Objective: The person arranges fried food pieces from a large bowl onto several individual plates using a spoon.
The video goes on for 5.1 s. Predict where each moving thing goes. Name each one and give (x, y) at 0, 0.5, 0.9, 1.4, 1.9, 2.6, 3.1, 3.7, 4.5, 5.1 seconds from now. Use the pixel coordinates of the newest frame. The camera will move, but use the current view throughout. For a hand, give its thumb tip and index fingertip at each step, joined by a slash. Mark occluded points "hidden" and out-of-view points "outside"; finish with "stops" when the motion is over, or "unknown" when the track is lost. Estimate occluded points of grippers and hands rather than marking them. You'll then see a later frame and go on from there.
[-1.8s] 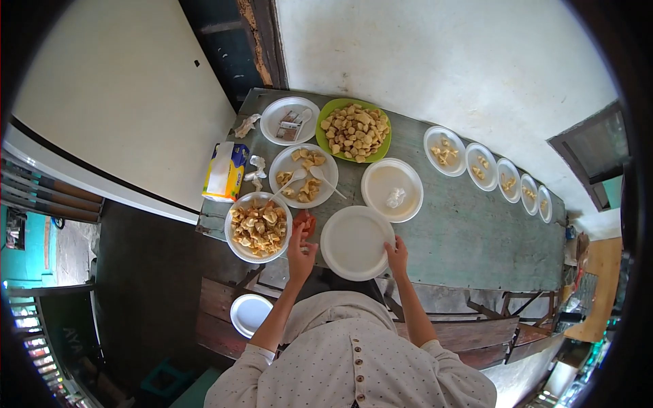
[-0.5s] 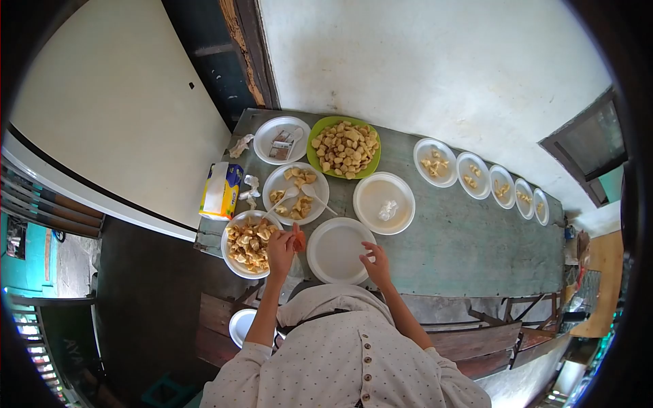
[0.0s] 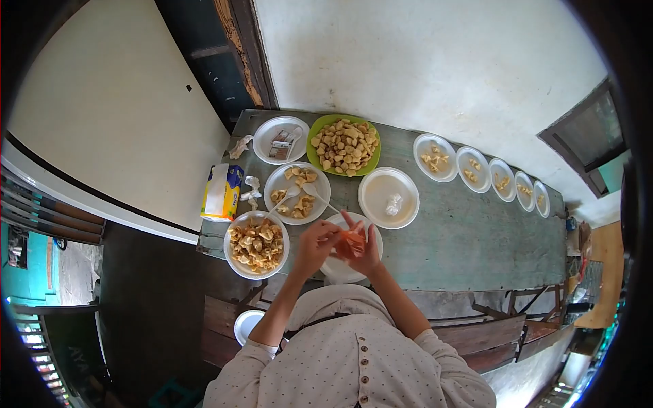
plastic bag of red sauce: (352, 240) (365, 254) (353, 255) (350, 255) stops
left hand: (337, 236)/(339, 230) (308, 251)/(308, 243) (310, 266)/(313, 267) (307, 259)/(312, 270) stops
right hand: (373, 223)/(346, 214) (369, 243)/(362, 246) (350, 249)/(354, 253) (346, 250)/(351, 252) (344, 249)/(348, 250) unknown

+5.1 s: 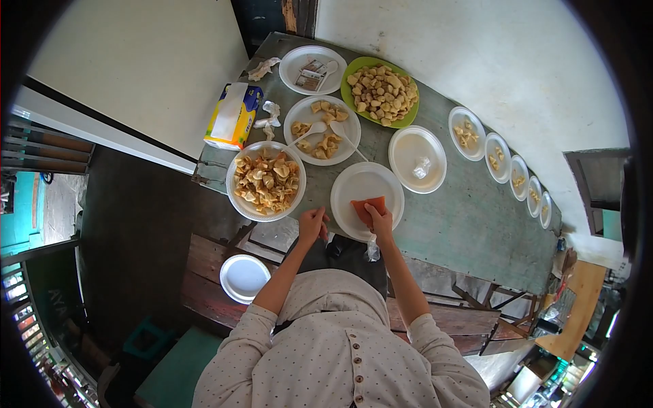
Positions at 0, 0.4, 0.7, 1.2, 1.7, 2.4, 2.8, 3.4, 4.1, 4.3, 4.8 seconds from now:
plastic bag of red sauce: (369, 208) (369, 208) (369, 208) (368, 208) (367, 208) (369, 208) (385, 206) (398, 201) (389, 199) stops

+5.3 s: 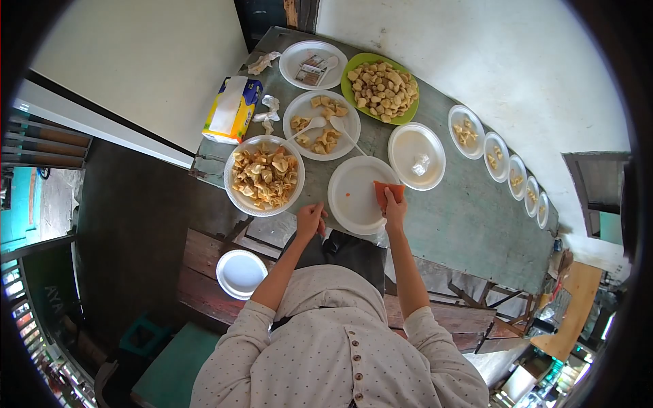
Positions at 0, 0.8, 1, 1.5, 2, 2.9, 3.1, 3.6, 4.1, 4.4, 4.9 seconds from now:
plastic bag of red sauce: (388, 194) (387, 193) (387, 194) (387, 193) (388, 193) (389, 194) (393, 194) (386, 220) (379, 220) stops

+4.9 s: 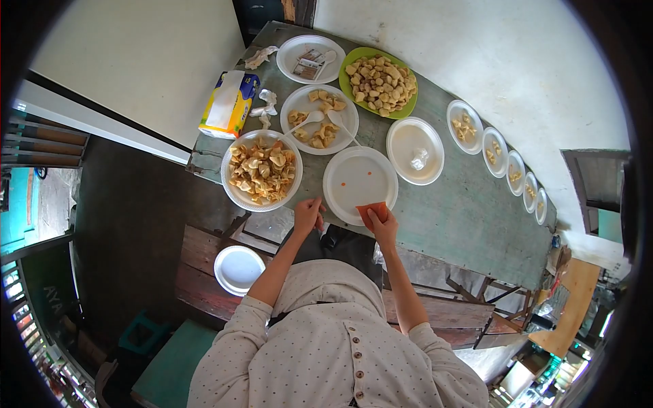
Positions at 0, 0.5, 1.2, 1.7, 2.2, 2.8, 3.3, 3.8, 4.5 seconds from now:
plastic bag of red sauce: (373, 212) (373, 212) (373, 211) (372, 212) (372, 213) (393, 203) stops
right hand: (371, 210)/(375, 206) (371, 209)/(374, 205) (370, 210)/(374, 204) (371, 209)/(374, 205) (371, 209)/(374, 205) (391, 199)/(394, 199) (391, 197)/(395, 194) stops

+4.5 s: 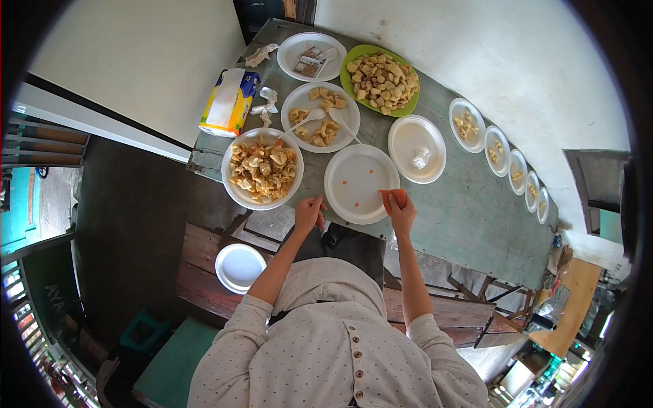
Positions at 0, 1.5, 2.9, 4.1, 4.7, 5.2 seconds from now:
white disposable plate: (362, 184) (362, 184) (363, 176) (367, 197) stops
plastic bag of red sauce: (394, 199) (393, 213) (313, 187) (317, 181) stops
white plastic spoon: (344, 124) (344, 124) (344, 124) (344, 124) (357, 137) (395, 201)
left hand: (321, 196)/(324, 209) (333, 207)/(330, 212) (322, 193)/(310, 184) (319, 194)/(311, 181) (344, 201)/(335, 195) (341, 215)/(337, 219)
right hand: (392, 195)/(398, 191) (403, 207)/(392, 205) (382, 203)/(397, 193) (398, 180)/(411, 163) (384, 150)/(382, 142) (419, 214)/(413, 217)

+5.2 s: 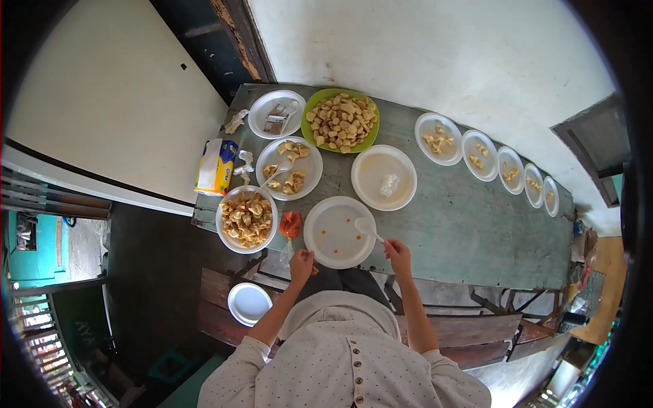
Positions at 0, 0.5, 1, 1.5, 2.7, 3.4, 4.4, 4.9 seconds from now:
white disposable plate: (340, 233) (340, 233) (340, 233) (340, 233) (343, 239) (350, 238) (353, 249) (354, 249)
white plastic spoon: (370, 232) (349, 241) (349, 239) (343, 242) (366, 232) (366, 239) (371, 251) (363, 252)
left hand: (314, 251)/(313, 255) (316, 258)/(313, 258) (317, 256)/(314, 255) (317, 255)/(314, 255) (314, 260)/(311, 257) (319, 248)/(314, 245) (324, 266)/(322, 268) (325, 266)/(323, 269)
right hand: (386, 241)/(383, 244) (362, 246)/(363, 244) (362, 242)/(363, 241) (356, 244)/(358, 243) (381, 243)/(381, 241) (383, 248)/(385, 246) (384, 255)/(385, 255) (377, 256)/(379, 255)

